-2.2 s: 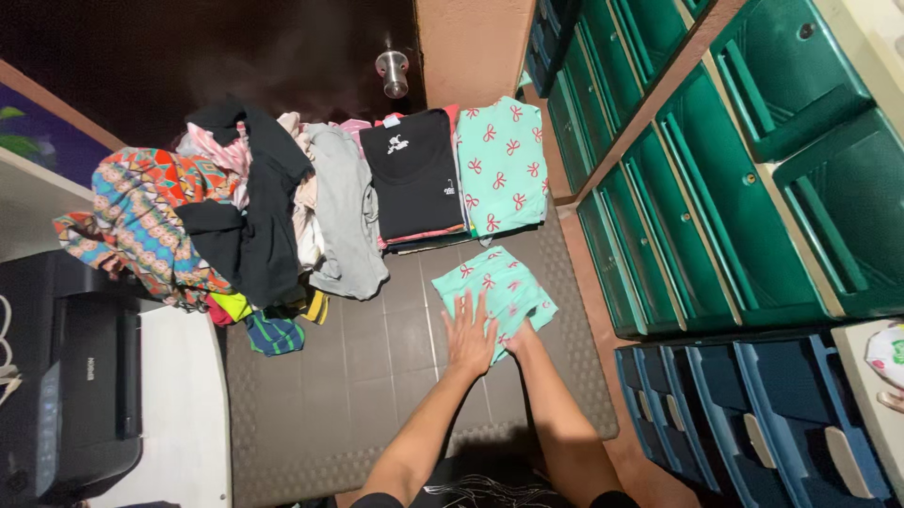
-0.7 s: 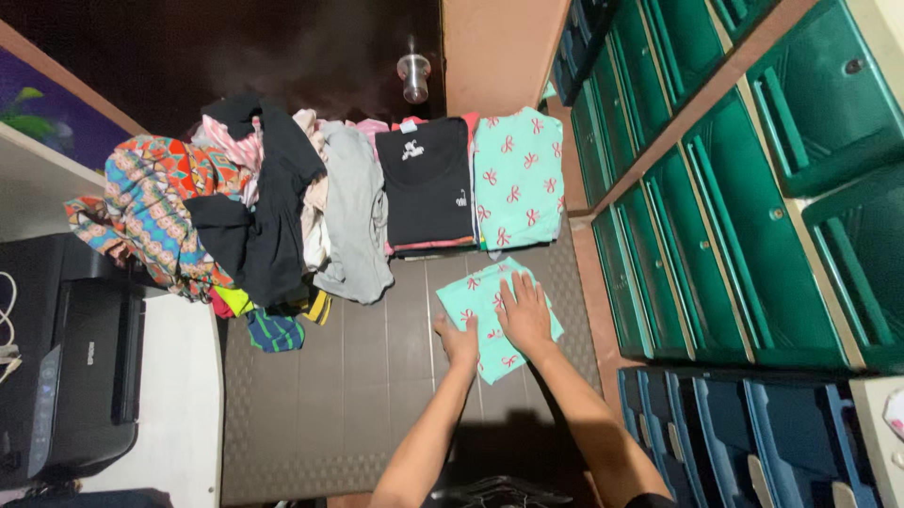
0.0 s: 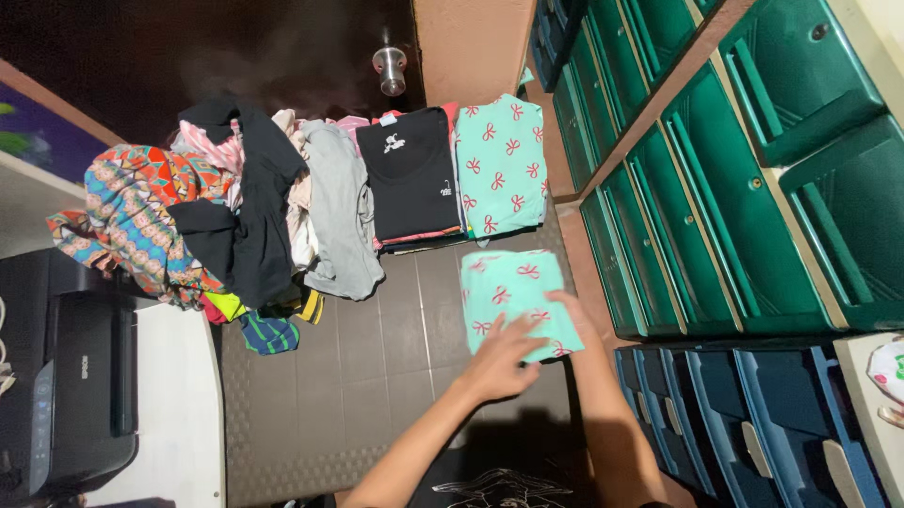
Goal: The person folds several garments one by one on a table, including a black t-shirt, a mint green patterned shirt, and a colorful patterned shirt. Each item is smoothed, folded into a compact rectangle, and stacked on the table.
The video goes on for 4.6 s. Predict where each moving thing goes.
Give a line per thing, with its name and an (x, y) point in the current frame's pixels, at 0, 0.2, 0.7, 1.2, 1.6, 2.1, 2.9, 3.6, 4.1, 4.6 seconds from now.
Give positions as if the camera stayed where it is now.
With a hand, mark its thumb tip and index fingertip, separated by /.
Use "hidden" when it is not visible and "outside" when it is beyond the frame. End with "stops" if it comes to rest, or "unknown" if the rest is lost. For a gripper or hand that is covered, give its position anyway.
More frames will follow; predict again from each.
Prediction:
mint green garment with red bows: (517, 303) (521, 305) (511, 175) (518, 140) (500, 162) stops
orange and blue geometric patterned shirt: (137, 223) (137, 223) (137, 223) (137, 223) (137, 223) (137, 223) (138, 218) (162, 215) (131, 177) (154, 133)
left hand: (533, 371)/(546, 343) (488, 299)/(480, 290) (475, 166)/(468, 162) (494, 92)/(491, 69) (528, 158)/(519, 131) (508, 160)/(498, 138) (161, 218)/(159, 206) (3, 182)/(22, 188) outside outside
right hand: (553, 291)/(529, 287) (549, 294)/(527, 288) (546, 151)/(536, 144) (526, 170)/(527, 151) (518, 198)/(519, 191) (465, 191)/(454, 185) (297, 258)/(274, 230) (223, 288)/(195, 257) (250, 289)/(234, 252) (170, 271)/(188, 212)

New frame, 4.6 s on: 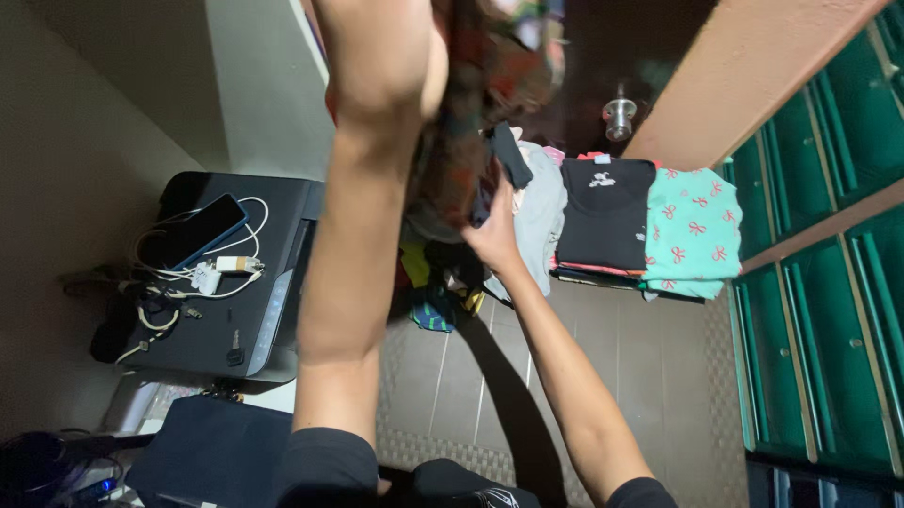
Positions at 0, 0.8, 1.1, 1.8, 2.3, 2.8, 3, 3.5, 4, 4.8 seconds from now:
orange and blue geometric patterned shirt: (477, 106) (542, 353) (538, 352) (539, 360) (558, 351) (561, 338) (561, 315) (662, 244) (614, 296) (576, 335)
left hand: outside (522, 283)/(512, 272) (617, 357)/(618, 361) (599, 337)/(609, 340) (575, 350)/(568, 345) (778, 412)/(802, 410) (708, 377)/(710, 360) (669, 337)/(676, 334) (622, 306)/(646, 301) (580, 306)/(601, 297)
right hand: (459, 215)/(491, 174) (642, 336)/(639, 324) (650, 375)/(644, 380) (653, 345)/(646, 347) (689, 328)/(695, 328) (571, 323)/(562, 330) (573, 313)/(565, 319) (603, 280)/(594, 282) (637, 307)/(626, 306) (637, 344)/(630, 340)

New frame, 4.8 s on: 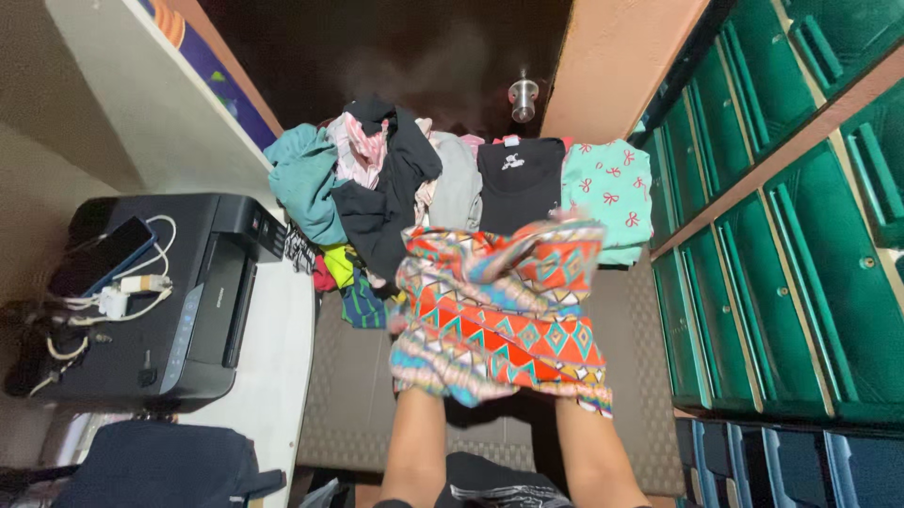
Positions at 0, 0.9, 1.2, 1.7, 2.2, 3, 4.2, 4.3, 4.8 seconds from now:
orange and blue geometric patterned shirt: (501, 313) (532, 341) (497, 361) (511, 273) (577, 187) (666, 261) (489, 318) (492, 320) (515, 324)
left hand: (449, 285)/(469, 274) (466, 290)/(485, 284) (491, 360)/(503, 362) (430, 216)/(455, 214) (423, 43)/(443, 51) outside (372, 365)/(371, 367) (420, 397)/(415, 391) (443, 427)/(444, 415)
right hand: (538, 314)/(533, 310) (538, 320)/(537, 311) (539, 317)/(541, 306) (647, 218)/(652, 207) outside (654, 341)/(669, 308) (609, 324)/(608, 317) (660, 336)/(676, 333) (706, 336)/(697, 332)

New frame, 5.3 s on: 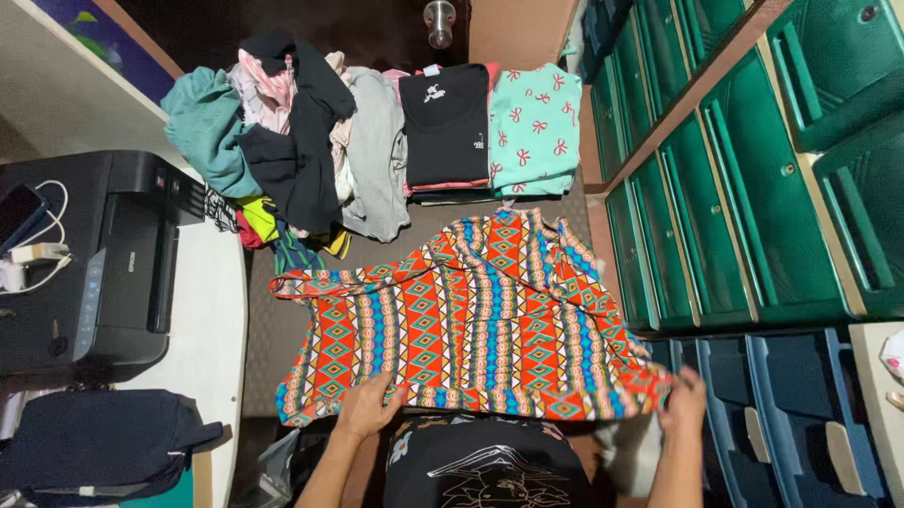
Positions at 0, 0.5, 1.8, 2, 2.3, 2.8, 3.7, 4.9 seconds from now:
orange and blue geometric patterned shirt: (473, 327) (469, 294) (431, 274) (427, 275) (424, 274) (425, 277) (427, 280) (436, 267)
left hand: (398, 392)/(389, 380) (311, 363)/(308, 360) (239, 280)/(240, 282) (222, 290)/(220, 297) (238, 283)/(212, 271) (313, 259)/(311, 255) (363, 238)/(354, 234) (348, 228)/(345, 227)
right hand: (671, 368)/(685, 354) (669, 270)/(663, 265) (487, 231)/(488, 210) (480, 235)/(475, 217) (518, 213)/(527, 199) (613, 190)/(613, 191) (501, 223)/(510, 219) (630, 169)/(643, 159)

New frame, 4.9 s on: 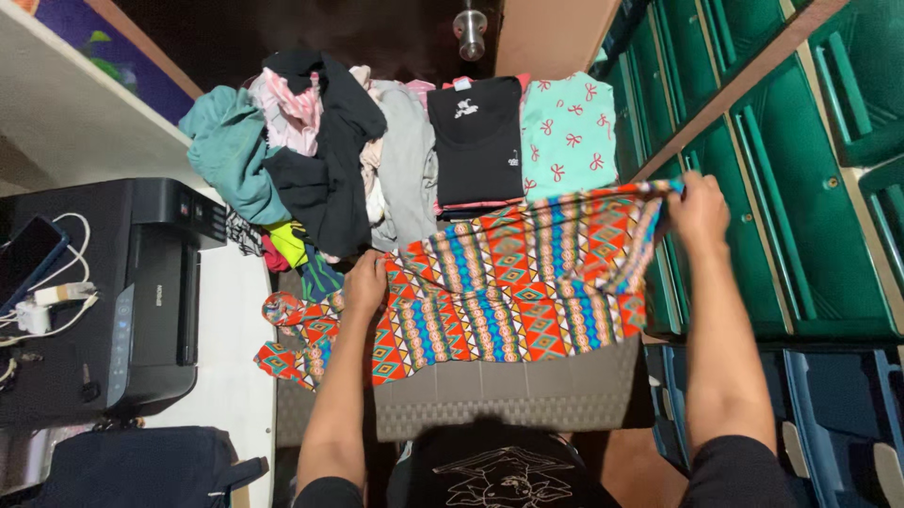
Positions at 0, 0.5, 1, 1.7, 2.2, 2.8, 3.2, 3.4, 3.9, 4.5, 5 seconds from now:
orange and blue geometric patterned shirt: (473, 296) (471, 296) (471, 301) (485, 299) (477, 316) (471, 298) (476, 297) (478, 302) (477, 328) (461, 332) (463, 330)
left hand: (383, 258)/(379, 257) (457, 300)/(451, 283) (445, 308)/(437, 288) (444, 361)/(442, 349) (447, 345)/(437, 313) (414, 259)/(412, 242) (407, 249)/(398, 247) (409, 255)/(399, 249) (424, 341)/(418, 333) (410, 328)/(394, 303) (279, 308)/(267, 306)
right hand: (673, 194)/(686, 184) (610, 272)/(619, 265) (650, 248)/(648, 254) (712, 283)/(727, 286) (630, 296)/(653, 291) (603, 207)/(606, 184) (627, 205)/(636, 193) (653, 197)/(653, 191) (666, 313)/(670, 307) (544, 311)/(551, 284) (528, 277)/(532, 258)

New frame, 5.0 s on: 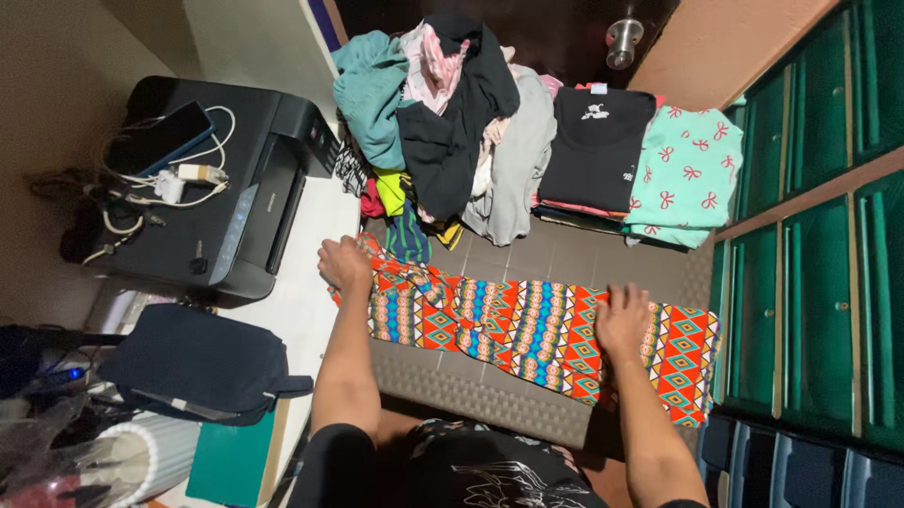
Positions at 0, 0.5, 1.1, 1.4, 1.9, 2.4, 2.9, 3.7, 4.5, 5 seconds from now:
orange and blue geometric patterned shirt: (523, 327) (521, 319) (523, 305) (534, 301) (538, 301) (533, 301) (527, 295) (541, 302) (552, 316) (556, 322)
left hand: (359, 247)/(349, 241) (334, 231)/(340, 232) (350, 239)/(354, 231) (351, 256)/(350, 253) (366, 274)/(351, 265) (389, 242)/(382, 242) (379, 227)/(365, 235) (383, 265)/(373, 268) (471, 264)/(475, 254) (450, 254)/(449, 250)
right hand: (603, 298)/(614, 282) (705, 321)/(710, 332) (612, 289)/(617, 268) (501, 300)/(499, 278) (502, 315)/(495, 299) (505, 313)/(506, 303) (501, 311)/(503, 302) (521, 306)/(536, 278) (523, 272)/(483, 265) (565, 314)/(566, 310)

